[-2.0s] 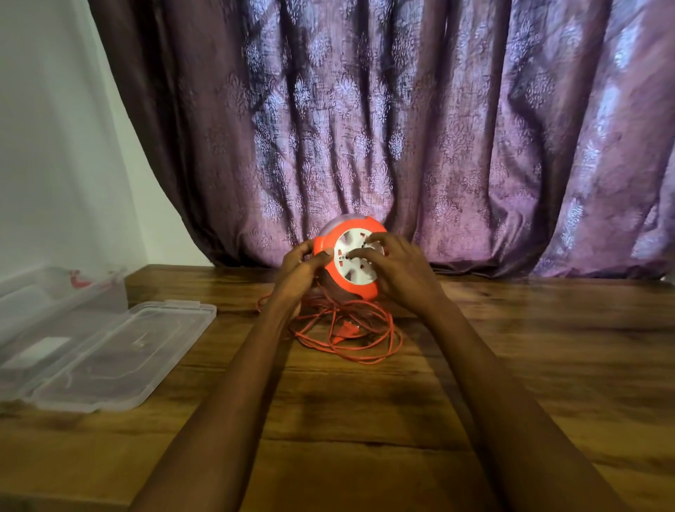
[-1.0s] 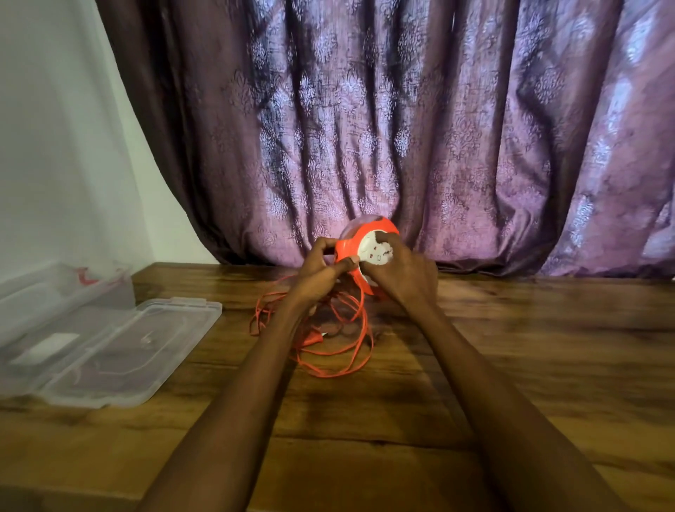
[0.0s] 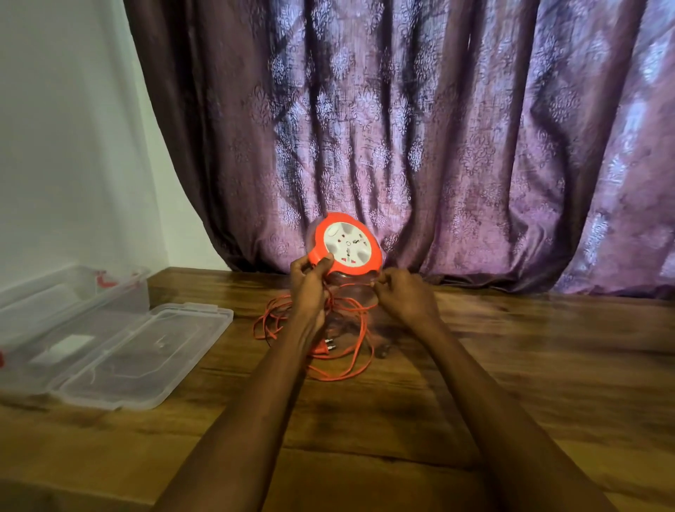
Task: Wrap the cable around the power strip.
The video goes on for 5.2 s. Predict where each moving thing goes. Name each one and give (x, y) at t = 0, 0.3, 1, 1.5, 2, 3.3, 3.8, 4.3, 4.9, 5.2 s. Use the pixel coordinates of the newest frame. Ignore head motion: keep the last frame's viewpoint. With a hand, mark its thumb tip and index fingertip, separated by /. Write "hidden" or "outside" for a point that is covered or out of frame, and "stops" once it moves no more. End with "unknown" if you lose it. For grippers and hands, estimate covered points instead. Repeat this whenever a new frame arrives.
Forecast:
round orange and white power strip reel: (345, 246) (337, 240) (333, 239) (317, 230) (314, 231) (346, 248) (368, 269) (384, 262) (361, 281) (369, 271)
orange cable with plug: (337, 333) (347, 326) (355, 333) (345, 328) (342, 328) (371, 333) (371, 333) (363, 342) (325, 349) (329, 346)
left hand: (334, 259)/(320, 254) (327, 257)/(317, 254) (323, 257)/(315, 254) (308, 246)/(304, 242) (306, 245)/(301, 241) (329, 261)/(321, 257) (348, 266)/(343, 258) (370, 277)/(357, 261) (341, 274)/(342, 266) (350, 279)/(343, 265)
right hand: (374, 285)/(377, 288) (404, 302)/(409, 309) (368, 304)/(358, 297) (353, 324)/(363, 315) (350, 315)/(346, 299) (390, 273)/(383, 253) (378, 289)/(359, 261) (396, 256)/(390, 278) (377, 301)/(353, 288) (371, 295)/(364, 260)

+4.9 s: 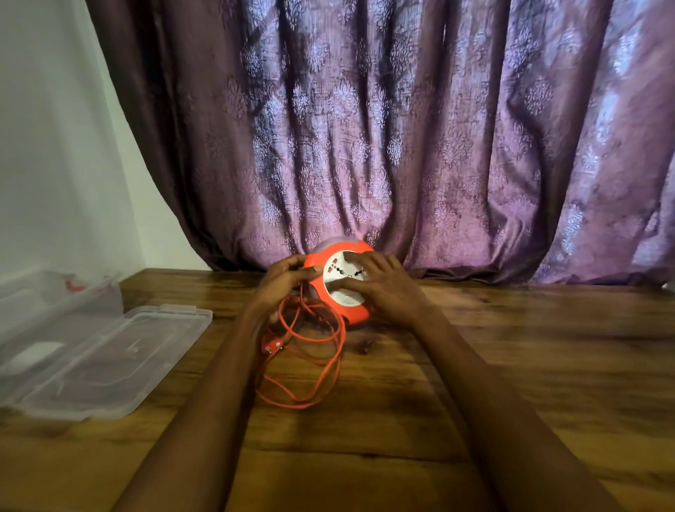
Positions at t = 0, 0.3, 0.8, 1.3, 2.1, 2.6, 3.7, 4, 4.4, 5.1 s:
round orange and white power strip reel: (342, 278) (349, 267) (368, 266) (338, 284) (350, 271) (368, 267) (358, 263) (362, 264) (378, 266) (401, 258)
orange cable with plug: (306, 348) (310, 345) (335, 347) (299, 347) (312, 346) (331, 338) (338, 314) (342, 313) (345, 307) (345, 317)
left hand: (321, 272)/(322, 264) (331, 276)/(323, 262) (352, 289)/(341, 269) (316, 277)/(320, 269) (332, 283)/(323, 270) (353, 287)/(344, 268) (343, 282)/(332, 267) (347, 277)/(341, 269) (327, 273)/(333, 273) (338, 296)/(332, 302)
right hand: (358, 297)/(333, 285) (352, 291)/(344, 257) (363, 267)/(362, 279) (359, 301)/(339, 286) (348, 292)/(351, 257) (371, 256)/(368, 279) (348, 281)/(366, 253) (356, 277)/(373, 257) (370, 275)/(388, 257) (394, 274)/(412, 247)

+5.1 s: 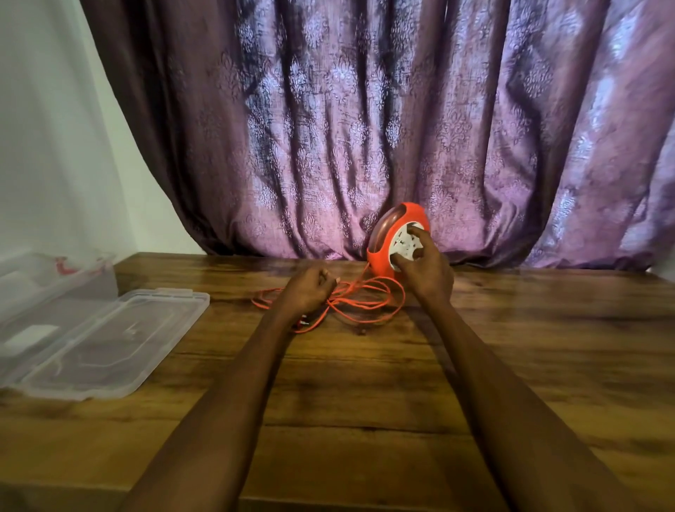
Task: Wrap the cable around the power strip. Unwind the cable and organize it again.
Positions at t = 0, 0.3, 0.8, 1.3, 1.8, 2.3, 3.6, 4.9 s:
round orange and white power strip reel: (399, 241) (393, 252) (394, 258) (382, 275) (387, 241) (385, 243) (385, 292) (396, 292)
orange cable with plug: (343, 299) (324, 294) (318, 305) (313, 309) (314, 300) (315, 292) (303, 299) (320, 295)
left hand: (336, 279)/(330, 284) (307, 272)/(299, 272) (309, 285)/(305, 292) (312, 292)/(306, 296) (323, 283)/(328, 274) (314, 277)/(312, 282) (309, 270)/(316, 270) (324, 283)/(333, 274)
right hand: (392, 257)/(409, 230) (385, 263)/(403, 239) (387, 269)/(403, 246) (379, 278)/(390, 265) (380, 254)/(398, 234) (379, 257)/(392, 232) (379, 282)/(392, 279) (344, 258)/(336, 249)

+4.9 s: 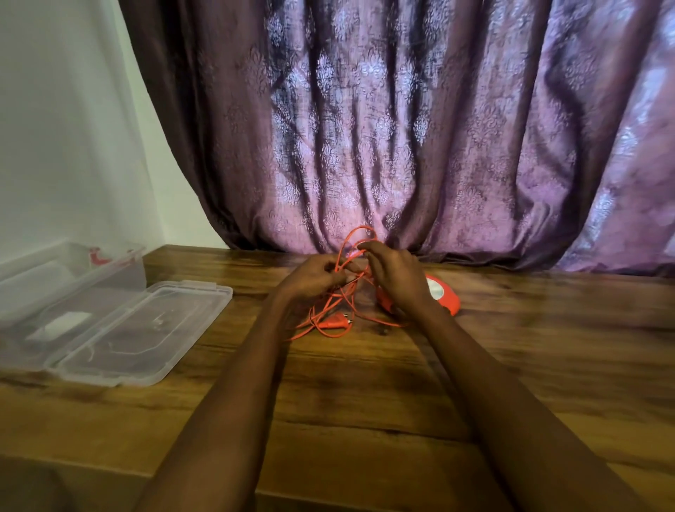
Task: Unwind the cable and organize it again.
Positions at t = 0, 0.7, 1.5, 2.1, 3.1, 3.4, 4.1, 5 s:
orange cable with plug: (343, 292) (340, 293) (342, 286) (331, 294) (322, 294) (322, 291) (323, 289) (348, 286)
left hand: (347, 280)/(357, 272) (344, 277)/(349, 275) (341, 280)/(344, 282) (334, 267)/(337, 275) (326, 267)/(329, 274) (320, 262)/(325, 270) (312, 281)/(323, 267) (344, 280)/(345, 280)
right hand: (369, 256)/(361, 246) (369, 276)/(368, 273) (374, 258)/(358, 251) (357, 280)/(354, 278) (368, 297)/(359, 295) (354, 305)/(341, 299) (415, 267)/(414, 267) (407, 259)/(398, 238)

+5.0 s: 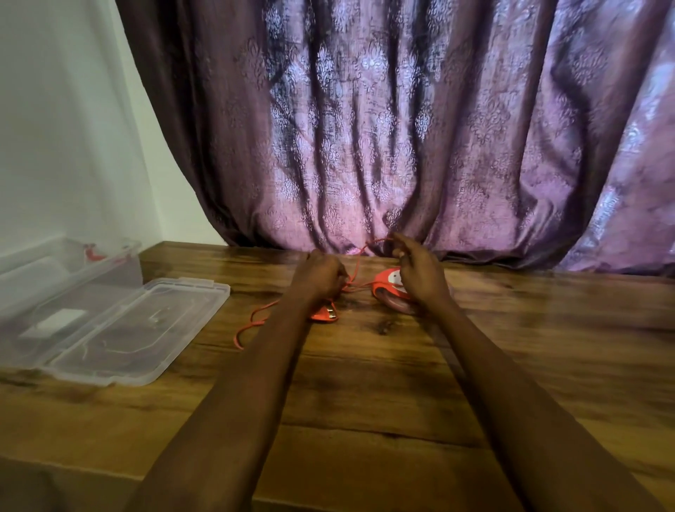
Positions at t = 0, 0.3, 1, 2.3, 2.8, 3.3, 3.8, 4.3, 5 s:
orange cable with plug: (346, 285) (345, 287) (332, 295) (310, 298) (317, 301) (312, 297) (319, 269) (322, 266) (327, 272)
left hand: (342, 279)/(344, 278) (343, 275)/(338, 276) (333, 279)/(338, 283) (296, 270)/(303, 269) (321, 280)/(304, 295) (296, 292)/(299, 297) (308, 269)/(314, 260) (311, 265)/(309, 247) (308, 264)/(307, 270)
right hand: (407, 258)/(397, 236) (397, 250)/(390, 242) (383, 258)/(387, 260) (335, 265)/(335, 262) (344, 272)/(343, 273) (354, 279)/(341, 270) (333, 260)/(325, 258) (351, 248)/(357, 264) (358, 252)/(361, 254)

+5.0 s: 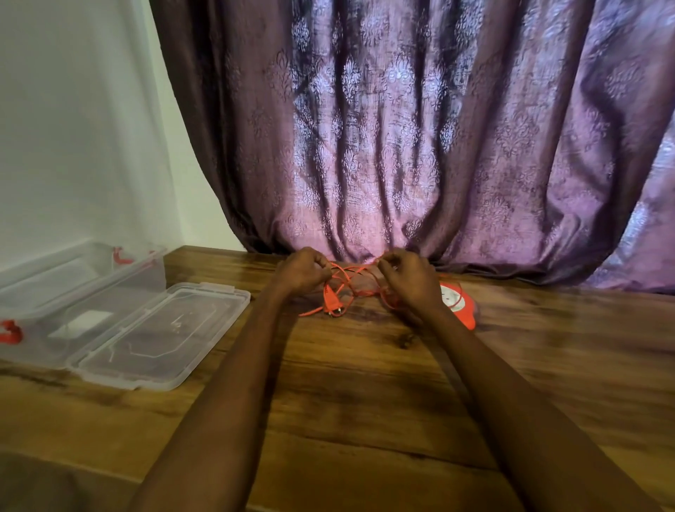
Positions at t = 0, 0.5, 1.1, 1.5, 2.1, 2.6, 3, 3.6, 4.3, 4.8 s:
orange cable with plug: (348, 282) (331, 278) (326, 284) (316, 288) (321, 300) (319, 291) (328, 298) (333, 296) (330, 298) (329, 299)
left hand: (329, 274)/(327, 279) (326, 267)/(328, 272) (313, 268)/(317, 273) (313, 262)/(318, 266) (310, 279)/(312, 285) (309, 277)/(306, 282) (311, 256)/(316, 257) (294, 236)/(304, 249) (299, 248)/(304, 256) (291, 261)/(300, 259)
right hand: (380, 263)/(382, 265) (328, 288)/(344, 286) (346, 287)/(342, 275) (334, 290)/(329, 285) (342, 276)/(334, 268) (330, 269)/(327, 270) (331, 273)/(332, 271) (356, 252)/(361, 259) (362, 284)/(347, 281) (362, 274)/(362, 279)

